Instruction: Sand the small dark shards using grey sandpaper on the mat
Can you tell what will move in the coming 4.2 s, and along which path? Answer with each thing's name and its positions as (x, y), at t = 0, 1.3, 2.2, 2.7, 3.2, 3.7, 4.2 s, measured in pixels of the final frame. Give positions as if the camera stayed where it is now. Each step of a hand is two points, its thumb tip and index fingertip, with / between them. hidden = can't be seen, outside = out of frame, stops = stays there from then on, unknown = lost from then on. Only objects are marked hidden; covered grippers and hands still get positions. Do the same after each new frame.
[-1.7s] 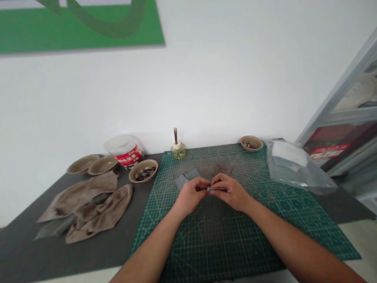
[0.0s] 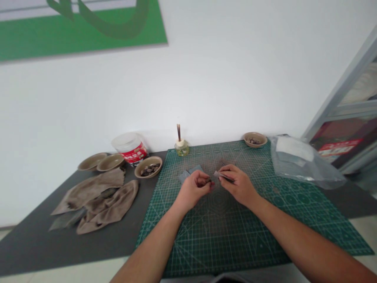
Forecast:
light grey sandpaper piece: (223, 176) (217, 184) (221, 176) (224, 174) (216, 184) stops
left hand: (213, 185)/(210, 180) (210, 186)/(208, 187) (213, 186)/(208, 187) (212, 182)/(210, 175) (211, 186)/(208, 187) stops
right hand: (221, 179)/(216, 177) (217, 187)/(208, 177) (219, 180)/(214, 180) (220, 176)/(216, 177) (216, 188)/(208, 179) (218, 184)/(210, 176) (217, 183)/(210, 177)

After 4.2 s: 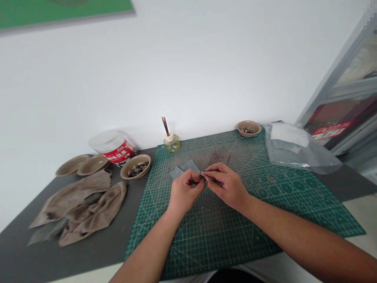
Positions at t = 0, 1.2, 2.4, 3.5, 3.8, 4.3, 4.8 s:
light grey sandpaper piece: (211, 178) (213, 175) (215, 191) (212, 188) (212, 187) (211, 188) (208, 188)
small dark shard: (200, 178) (203, 178) (206, 188) hidden hidden hidden hidden
left hand: (205, 182)/(201, 185) (205, 182)/(202, 182) (210, 195)/(214, 185) (206, 188)/(209, 187) stops
right hand: (209, 180)/(201, 174) (209, 179)/(205, 179) (217, 190)/(216, 185) (215, 194)/(218, 196) stops

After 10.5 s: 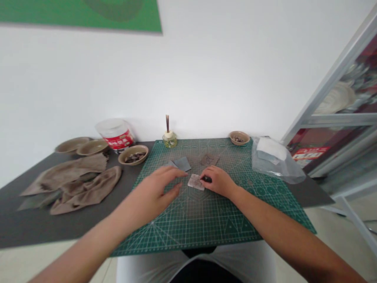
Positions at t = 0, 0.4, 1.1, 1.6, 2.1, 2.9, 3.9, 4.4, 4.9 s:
light grey sandpaper piece: (196, 182) (197, 183) (200, 183) (201, 179) (201, 165) (204, 162) (200, 163) (199, 165) (198, 166)
small dark shard: (207, 179) (203, 178) (195, 175) (186, 166) (186, 165) (191, 164) (191, 166) stops
left hand: (186, 188)/(192, 180) (190, 180)/(194, 181) (194, 179)/(197, 179) (188, 168)/(188, 167) (187, 167)/(188, 167) (191, 167)/(191, 166) (193, 171)/(191, 167) stops
right hand: (202, 182)/(202, 181) (200, 184)/(201, 183) (197, 177)/(200, 170) (200, 189)/(200, 174) (200, 171)/(197, 165) (199, 167)/(203, 168) (196, 167)/(193, 165) (195, 168)/(191, 165) (195, 169)/(190, 167)

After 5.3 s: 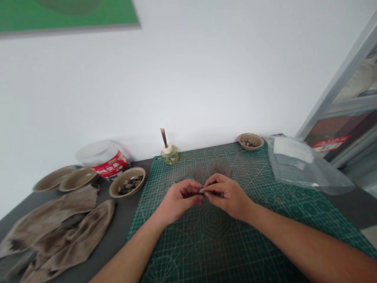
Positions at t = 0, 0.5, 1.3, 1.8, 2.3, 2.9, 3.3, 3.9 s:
light grey sandpaper piece: (211, 191) (210, 193) (213, 184) (207, 191) (202, 192) (202, 190) (201, 192) (203, 188)
small dark shard: (199, 193) (198, 194) (199, 187) (197, 189) (195, 191) (196, 189) (194, 189) (196, 184)
left hand: (203, 198)/(202, 192) (203, 201)/(202, 195) (202, 192)/(197, 189) (200, 194)/(196, 194) (199, 194)/(195, 195) (200, 192)/(197, 193) (200, 191)/(196, 194) (199, 189)/(193, 191)
right hand: (207, 196)/(199, 194) (207, 198)/(198, 193) (211, 187)/(205, 185) (206, 194)/(199, 189) (205, 195)/(195, 187) (207, 193)/(196, 185) (208, 192)/(195, 184) (207, 194)/(198, 179)

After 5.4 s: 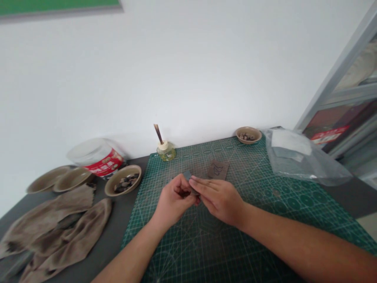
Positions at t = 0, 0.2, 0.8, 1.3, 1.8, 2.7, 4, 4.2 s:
light grey sandpaper piece: (196, 190) (197, 189) (208, 183) (209, 184) (208, 181) (209, 182) (210, 207) (210, 210)
small dark shard: (191, 192) (192, 190) (192, 182) (198, 183) (196, 182) (199, 188) (199, 189) (200, 200)
left hand: (198, 192)/(190, 193) (199, 192)/(190, 193) (195, 186)/(188, 186) (199, 189)/(196, 187) (198, 189)/(193, 191) (200, 192)/(199, 193) (200, 193)/(201, 192) (204, 207)/(206, 200)
right hand: (203, 193)/(189, 181) (203, 193)/(191, 181) (207, 186)/(198, 176) (207, 188)/(209, 188) (205, 188)/(204, 188) (205, 188)/(204, 188) (206, 198)/(202, 191) (210, 208)/(207, 203)

